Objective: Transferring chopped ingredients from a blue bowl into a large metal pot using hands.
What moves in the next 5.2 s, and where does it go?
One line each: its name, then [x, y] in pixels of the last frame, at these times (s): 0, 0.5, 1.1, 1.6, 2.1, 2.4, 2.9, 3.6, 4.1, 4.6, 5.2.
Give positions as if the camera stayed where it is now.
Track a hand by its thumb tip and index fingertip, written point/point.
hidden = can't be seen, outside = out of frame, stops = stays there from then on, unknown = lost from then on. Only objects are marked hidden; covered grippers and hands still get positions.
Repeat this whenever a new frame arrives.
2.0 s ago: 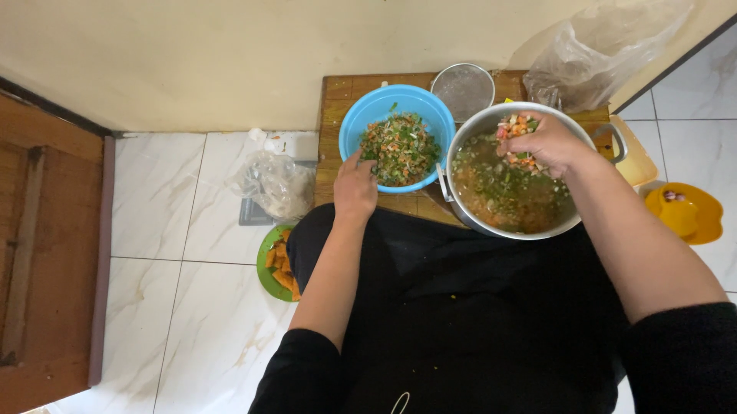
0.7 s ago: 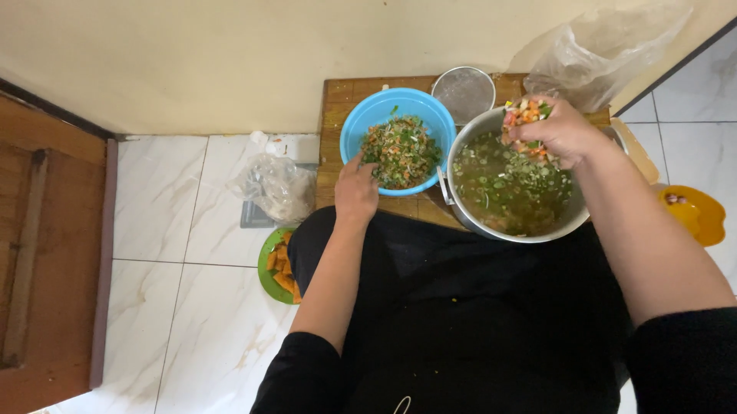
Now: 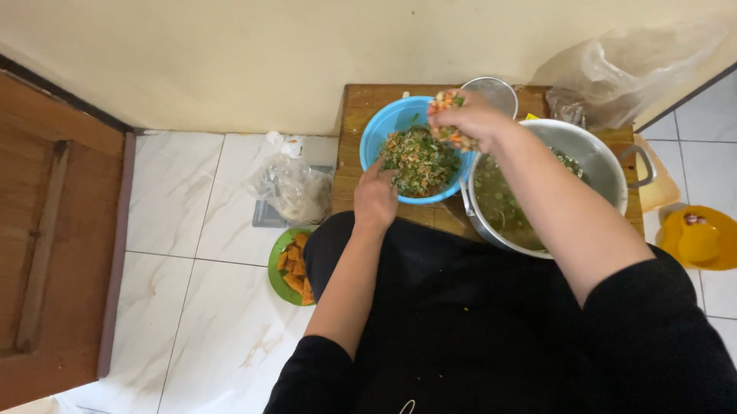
handful of chopped vegetables: [449, 117] [424, 124] hidden hidden hidden hidden hidden hidden hidden hidden hidden
right hand: [429, 121]/[437, 99] [421, 122]/[429, 96] [434, 132]/[417, 110] [415, 128]/[412, 122] [412, 141]/[418, 138] [413, 142]/[416, 138] [471, 95]/[470, 91] [511, 193]/[520, 165] [519, 219]/[527, 214] [503, 225]/[510, 222] [518, 194]/[521, 190]

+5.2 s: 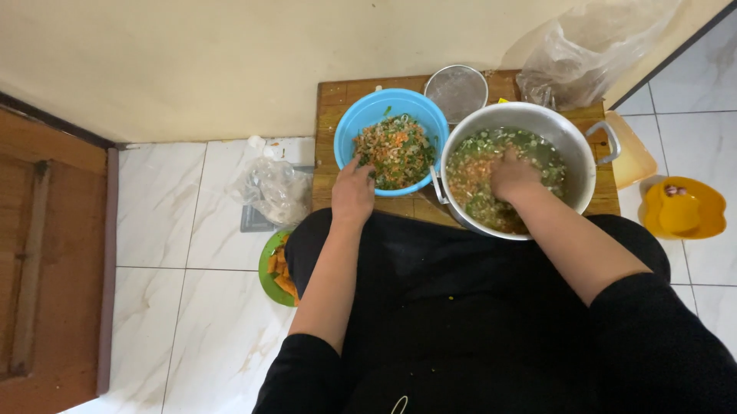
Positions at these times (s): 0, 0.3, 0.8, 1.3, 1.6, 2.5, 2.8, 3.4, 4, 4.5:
handful of chopped vegetables: hidden hidden hidden [484, 203] [487, 184] [502, 156] [512, 142] [533, 106] [523, 116] [517, 119]
right hand: [496, 175]/[499, 171] [489, 188]/[499, 188] [463, 212]/[470, 196] [485, 209]/[473, 188] [485, 187]/[479, 170] [492, 162]/[492, 143] [504, 145]/[501, 130] [523, 117]/[514, 101] [514, 129]/[502, 115] [508, 129]/[496, 115]

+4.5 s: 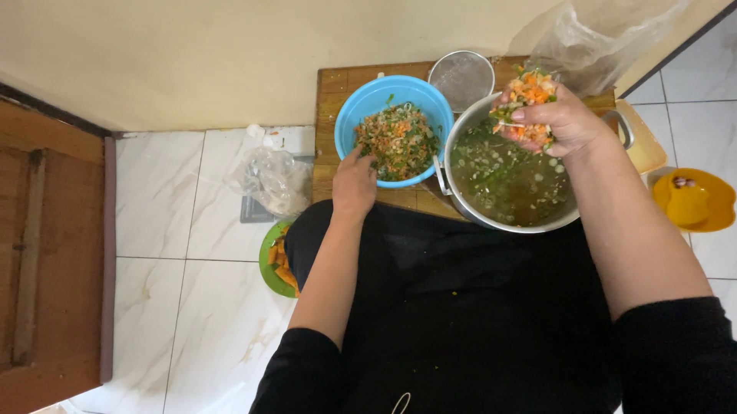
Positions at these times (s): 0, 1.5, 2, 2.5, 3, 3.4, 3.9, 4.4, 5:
handful of chopped vegetables: [527, 108] [396, 107] [397, 123] hidden hidden hidden hidden hidden hidden
right hand: [518, 119]/[505, 105] [406, 111]/[397, 97] [411, 110]/[401, 97] [408, 133]/[405, 110] [410, 116]/[393, 106] [495, 113]/[486, 119] [489, 165]/[503, 139] [497, 202]/[507, 189] [485, 198]/[488, 191]

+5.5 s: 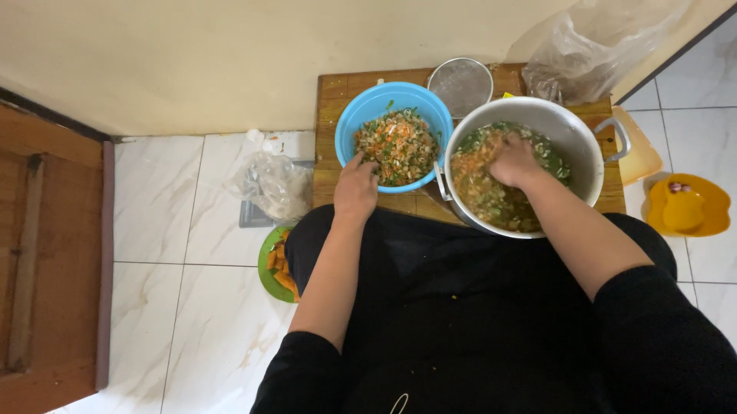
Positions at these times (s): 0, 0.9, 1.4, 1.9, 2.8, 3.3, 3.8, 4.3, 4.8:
handful of chopped vegetables: hidden hidden [492, 190] [514, 151] [531, 130] [527, 133] [524, 126] [511, 115] [412, 109]
right hand: [494, 165]/[499, 160] [470, 197]/[469, 188] [489, 194]/[478, 162] [513, 151]/[510, 128] [517, 135]/[524, 113] [510, 139]/[519, 117] [510, 133]/[516, 109] [499, 120]/[504, 94] [401, 120]/[408, 87]

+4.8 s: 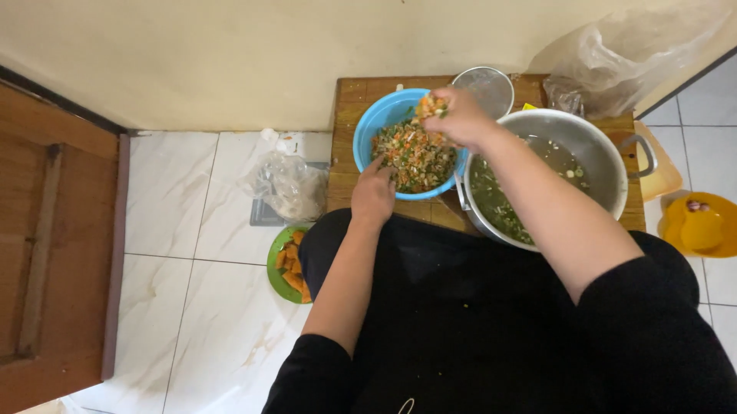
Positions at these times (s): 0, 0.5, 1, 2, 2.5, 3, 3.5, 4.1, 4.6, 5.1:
handful of chopped vegetables: [433, 115] [409, 137] hidden hidden hidden hidden hidden hidden hidden hidden
right hand: [421, 125]/[430, 93] [418, 128]/[404, 103] [410, 175]/[399, 158] [512, 142]/[508, 141] [518, 186]/[525, 159] [502, 210]/[516, 200] [491, 204]/[483, 172] [492, 166]/[503, 150] [472, 191]/[475, 180] [486, 200]/[486, 200]

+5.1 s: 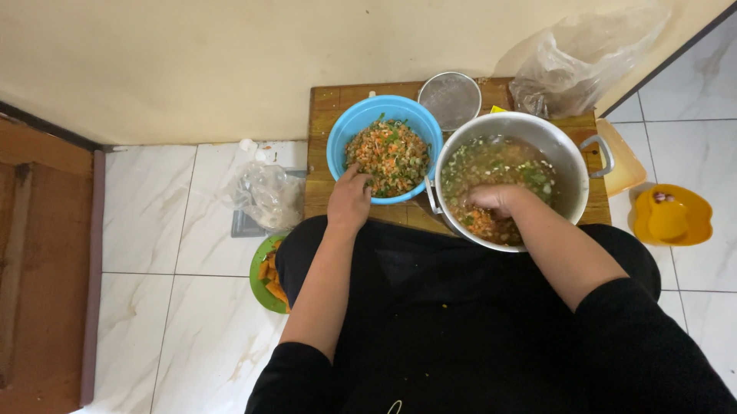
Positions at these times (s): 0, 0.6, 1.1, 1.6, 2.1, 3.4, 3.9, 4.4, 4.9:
handful of chopped vegetables: hidden hidden hidden hidden hidden hidden [501, 171] [509, 151] [514, 146]
right hand: [465, 200]/[465, 200] [457, 190]/[456, 166] [490, 177]/[491, 167] [459, 211]/[473, 204] [449, 201]/[457, 174] [471, 215]/[467, 198] [493, 176]/[480, 155] [507, 150]/[502, 131] [508, 141]/[507, 124]

